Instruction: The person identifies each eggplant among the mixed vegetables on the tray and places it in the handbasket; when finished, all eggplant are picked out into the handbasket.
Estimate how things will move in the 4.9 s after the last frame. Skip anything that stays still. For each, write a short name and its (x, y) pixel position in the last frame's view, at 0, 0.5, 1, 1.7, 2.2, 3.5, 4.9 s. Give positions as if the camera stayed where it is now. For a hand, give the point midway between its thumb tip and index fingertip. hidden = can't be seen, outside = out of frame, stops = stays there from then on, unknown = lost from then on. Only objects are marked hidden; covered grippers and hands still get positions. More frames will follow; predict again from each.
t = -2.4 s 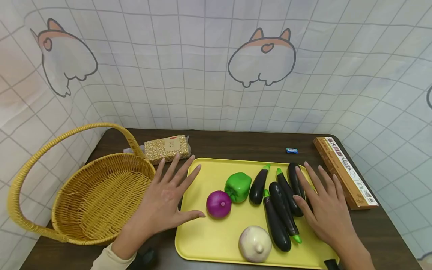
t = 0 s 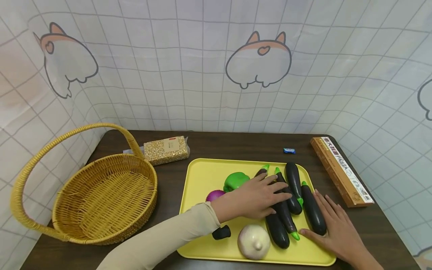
dark purple eggplant: (283, 211) (278, 215) (278, 214) (273, 202) (258, 187) (202, 166) (121, 164)
left hand: (279, 201) (273, 205) (270, 204) (264, 195) (252, 184) (202, 165) (126, 164)

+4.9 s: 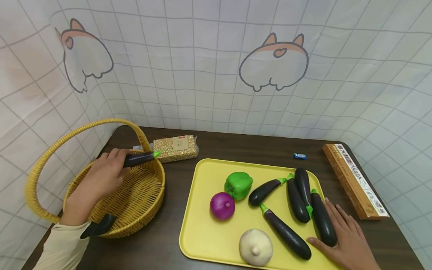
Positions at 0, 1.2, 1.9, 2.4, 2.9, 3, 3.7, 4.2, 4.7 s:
dark purple eggplant: (131, 160) (123, 173) (123, 183) stops
left hand: (135, 160) (127, 170) (148, 164) (176, 157) (210, 162) (216, 163) (254, 178) (274, 189) (276, 188)

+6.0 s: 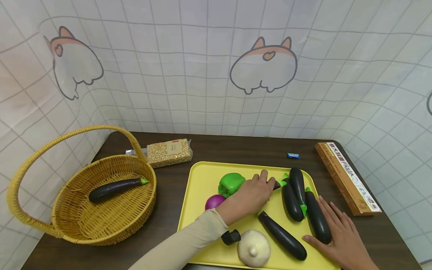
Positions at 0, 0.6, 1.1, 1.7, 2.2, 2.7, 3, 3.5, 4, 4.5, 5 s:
dark purple eggplant: (264, 191) (260, 185) (242, 179) (191, 168) (163, 168) (134, 168) (129, 169) (116, 170) (118, 175) (119, 181) (116, 185)
left hand: (267, 186) (261, 184) (244, 177) (198, 165) (171, 166) (143, 165) (138, 166) (124, 170) (124, 172) (128, 170) (146, 170)

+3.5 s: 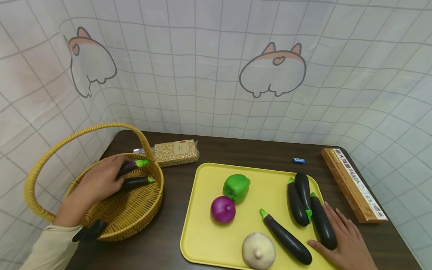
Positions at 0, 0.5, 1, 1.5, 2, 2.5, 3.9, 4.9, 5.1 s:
dark purple eggplant: (125, 168) (126, 173) (127, 179) (124, 182) (122, 185) stops
left hand: (132, 168) (131, 170) (136, 168) (154, 169) (183, 170) (212, 173) (288, 223) (295, 246) (296, 247)

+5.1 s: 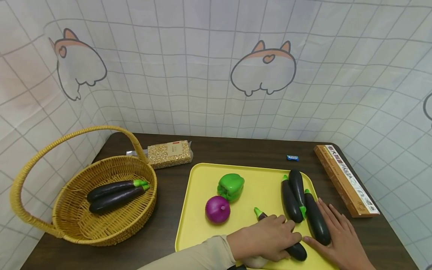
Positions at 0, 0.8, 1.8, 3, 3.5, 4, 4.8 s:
dark purple eggplant: (281, 236) (283, 224) (234, 200) (160, 174) (126, 171) (110, 175) (115, 178)
left hand: (291, 244) (294, 231) (248, 202) (186, 171) (153, 166) (136, 168) (135, 170)

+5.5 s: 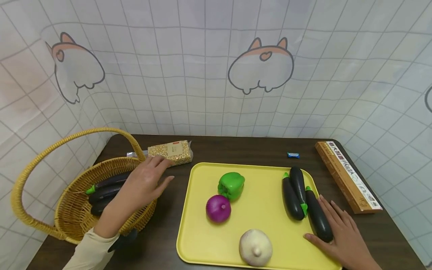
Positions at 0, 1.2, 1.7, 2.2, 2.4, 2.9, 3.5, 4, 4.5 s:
dark purple eggplant: (292, 198) (292, 198) (292, 200) (285, 200) (282, 202) (285, 203) (275, 195) (244, 177) (204, 166)
left hand: (175, 170) (281, 194) (293, 207) (290, 210) (290, 212) (295, 214) (288, 204) (258, 186) (223, 172)

